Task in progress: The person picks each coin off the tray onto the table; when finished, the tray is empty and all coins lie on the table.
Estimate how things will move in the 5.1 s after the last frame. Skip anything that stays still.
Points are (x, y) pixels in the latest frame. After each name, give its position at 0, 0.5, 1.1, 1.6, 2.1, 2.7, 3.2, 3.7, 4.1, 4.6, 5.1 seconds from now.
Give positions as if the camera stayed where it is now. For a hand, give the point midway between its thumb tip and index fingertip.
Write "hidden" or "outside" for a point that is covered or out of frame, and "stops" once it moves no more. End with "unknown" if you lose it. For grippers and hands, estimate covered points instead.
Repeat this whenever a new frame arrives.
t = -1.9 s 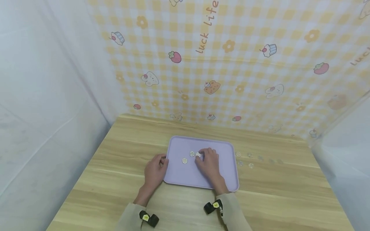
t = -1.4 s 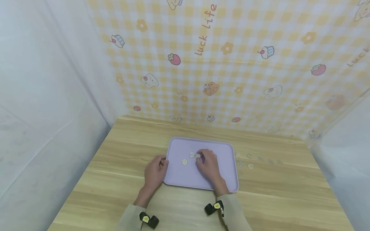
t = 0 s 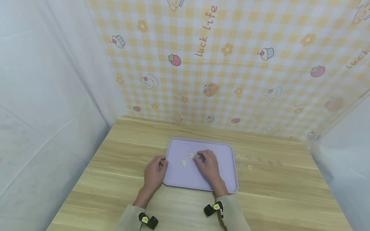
silver coin: (197, 157) (198, 156) (202, 155) (212, 156) (228, 159) (247, 164) (260, 168) (260, 169) (259, 169) (259, 168) hidden
right hand: (194, 157) (193, 157) (197, 156) (210, 156) (225, 161) (247, 165) (260, 168) (259, 169) (259, 169) (259, 169) (262, 169)

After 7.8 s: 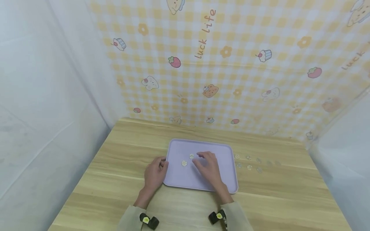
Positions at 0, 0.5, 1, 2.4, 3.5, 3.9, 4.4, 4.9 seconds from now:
silver coin: (191, 156) (191, 156) (191, 156) (192, 157) (192, 158) (192, 158) (193, 156) (207, 159)
right hand: (194, 159) (186, 156) (188, 157) (190, 158) (188, 160) (188, 159) (190, 157) (204, 161)

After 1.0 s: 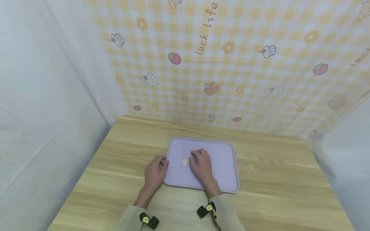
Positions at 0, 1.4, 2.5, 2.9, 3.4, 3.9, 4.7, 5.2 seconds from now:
silver coin: (192, 155) (193, 156) (192, 157) (192, 157) (194, 156) (208, 159) (235, 162) (255, 164)
right hand: (189, 156) (190, 157) (189, 159) (189, 158) (190, 156) (205, 160) (232, 163) (254, 164)

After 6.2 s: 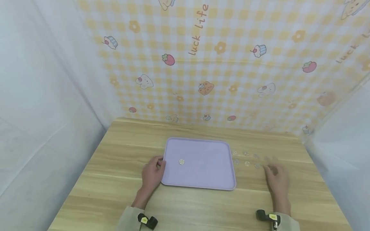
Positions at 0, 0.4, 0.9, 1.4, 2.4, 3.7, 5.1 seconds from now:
right hand: (267, 167) (267, 167) (270, 166) (270, 165) (230, 165) (178, 161) (179, 163)

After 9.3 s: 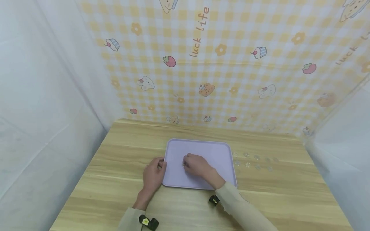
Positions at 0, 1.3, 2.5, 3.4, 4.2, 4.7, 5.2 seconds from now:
pale shiny coin: hidden (186, 164) (198, 162) (236, 160) (270, 167) (278, 169) (278, 171)
right hand: (183, 166) (183, 166) (196, 165) (233, 162) (269, 168) (280, 171) (279, 172)

